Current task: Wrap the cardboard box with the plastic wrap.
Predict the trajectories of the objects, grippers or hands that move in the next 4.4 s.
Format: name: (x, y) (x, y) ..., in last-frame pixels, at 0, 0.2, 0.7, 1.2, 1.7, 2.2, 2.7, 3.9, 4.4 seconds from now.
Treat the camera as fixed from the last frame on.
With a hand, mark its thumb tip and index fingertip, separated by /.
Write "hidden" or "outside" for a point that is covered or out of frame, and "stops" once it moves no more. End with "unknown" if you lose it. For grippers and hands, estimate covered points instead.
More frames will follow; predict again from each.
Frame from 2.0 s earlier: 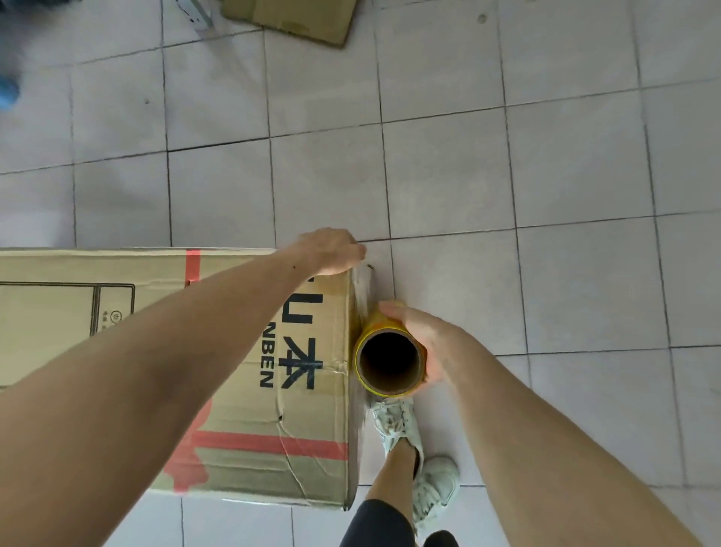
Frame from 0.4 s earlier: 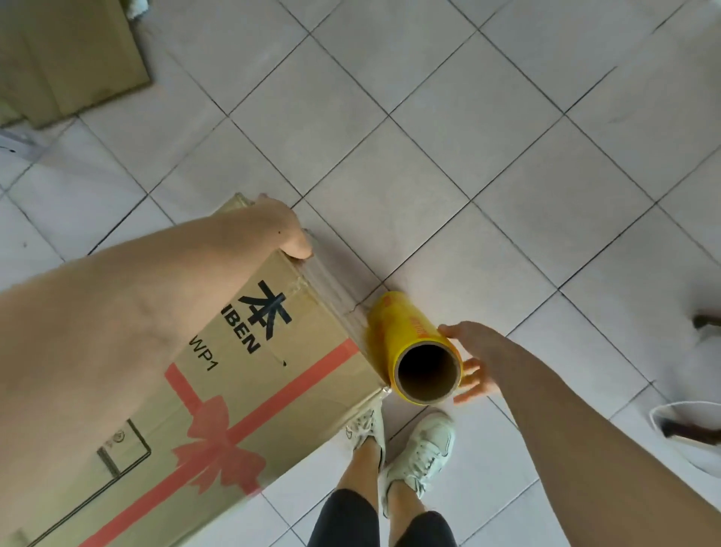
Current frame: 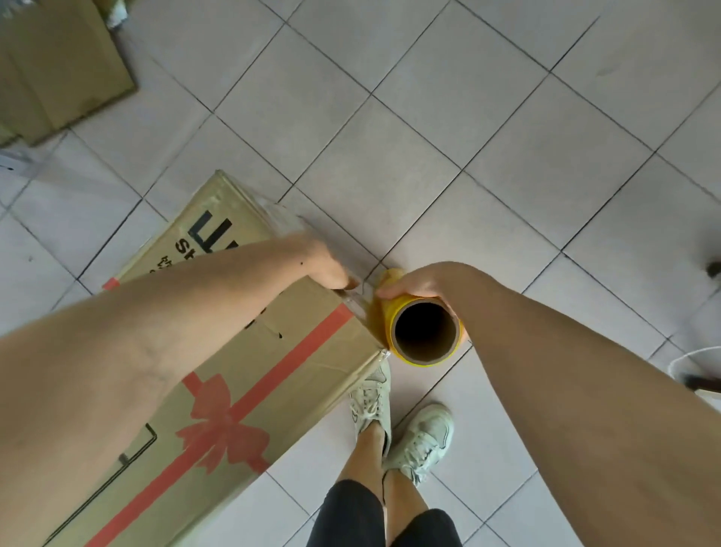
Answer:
yellow roll of plastic wrap: (417, 320) (430, 346) (386, 390) (375, 418) (342, 432) (315, 468) (292, 490) (236, 539) outside
right hand: (383, 288)/(403, 306) (422, 318)/(431, 351) (407, 411)/(397, 422) (398, 397)/(368, 424) (370, 456)/(363, 442) (340, 460)/(306, 466) (326, 506)/(311, 505) (253, 506)/(247, 518) outside

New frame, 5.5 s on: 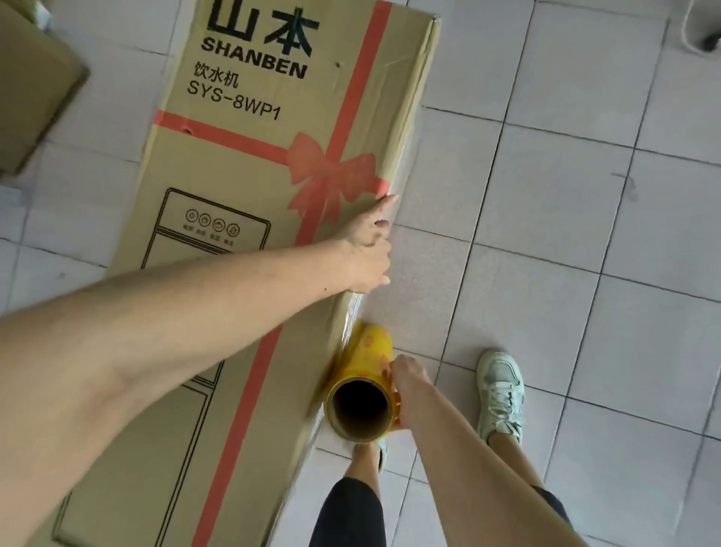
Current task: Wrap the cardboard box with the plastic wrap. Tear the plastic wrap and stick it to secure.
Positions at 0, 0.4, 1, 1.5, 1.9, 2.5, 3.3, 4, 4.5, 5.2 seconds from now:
yellow roll of plastic wrap: (363, 383) (365, 403) (357, 406) (361, 410) (385, 410) (380, 410) (398, 427) (390, 424) (380, 416) (380, 416)
left hand: (369, 274)/(350, 259) (385, 278)/(396, 248) (381, 308)/(369, 280) (395, 382)/(343, 348) (375, 375)/(331, 376) (373, 374)/(343, 368) (396, 402)/(371, 385) (387, 399)/(378, 386) (384, 342)/(338, 357) (371, 360)/(349, 360)
right hand: (389, 371)/(382, 380) (365, 370)/(360, 414) (365, 382)/(358, 424) (363, 368)/(392, 408) (365, 373)/(391, 378) (339, 357)/(335, 353) (330, 356)/(330, 354) (346, 335)/(334, 350) (347, 324)/(344, 351) (355, 341)/(344, 347)

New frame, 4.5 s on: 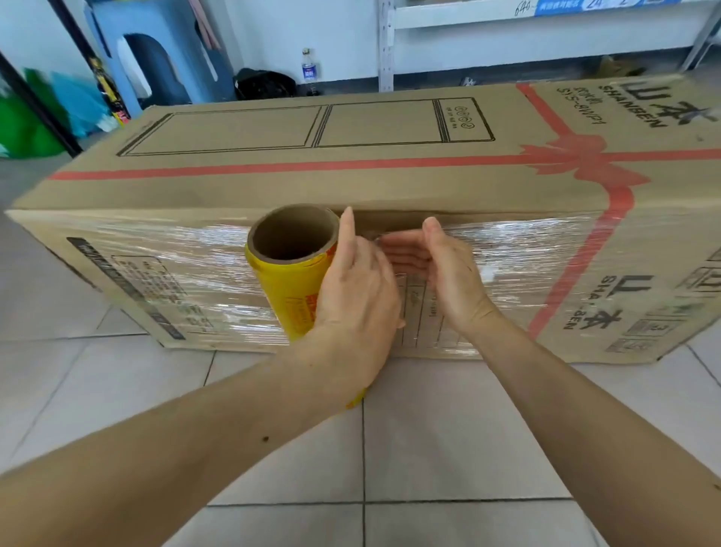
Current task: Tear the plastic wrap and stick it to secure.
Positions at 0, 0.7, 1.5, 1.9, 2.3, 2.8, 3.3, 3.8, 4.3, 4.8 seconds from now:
left hand: (406, 301)/(379, 228) (375, 293)/(367, 268) (353, 347)/(362, 302) (314, 354)/(338, 308) (311, 357)/(334, 313) (369, 280)/(356, 294) (339, 294)/(337, 302) (368, 306)/(360, 297) (367, 326)/(359, 312) (374, 329)/(376, 317)
right hand: (425, 221)/(385, 239) (393, 271)/(383, 256) (389, 260)/(384, 263) (391, 260)/(387, 262) (391, 259)/(389, 260) (383, 279)/(387, 297) (396, 275)/(392, 285) (390, 288)/(397, 285) (401, 317)/(389, 306) (405, 308)/(389, 300)

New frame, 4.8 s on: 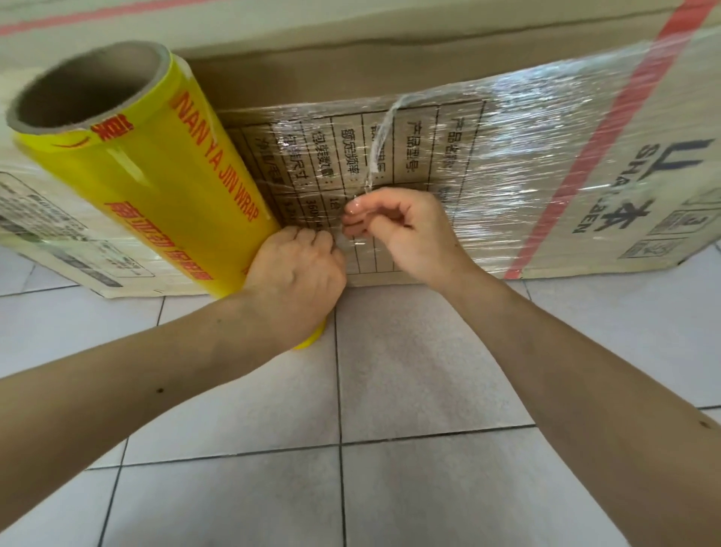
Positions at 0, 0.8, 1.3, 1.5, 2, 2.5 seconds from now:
left hand: (331, 250)/(336, 236) (331, 303)/(328, 282) (330, 314)/(338, 286) (342, 309)/(346, 282) (340, 320)/(343, 298) (340, 325)/(354, 295)
right hand: (372, 221)/(349, 212) (385, 240)/(357, 231) (384, 256)/(355, 250) (381, 266)/(355, 268) (380, 279)/(355, 280) (384, 278)/(358, 282)

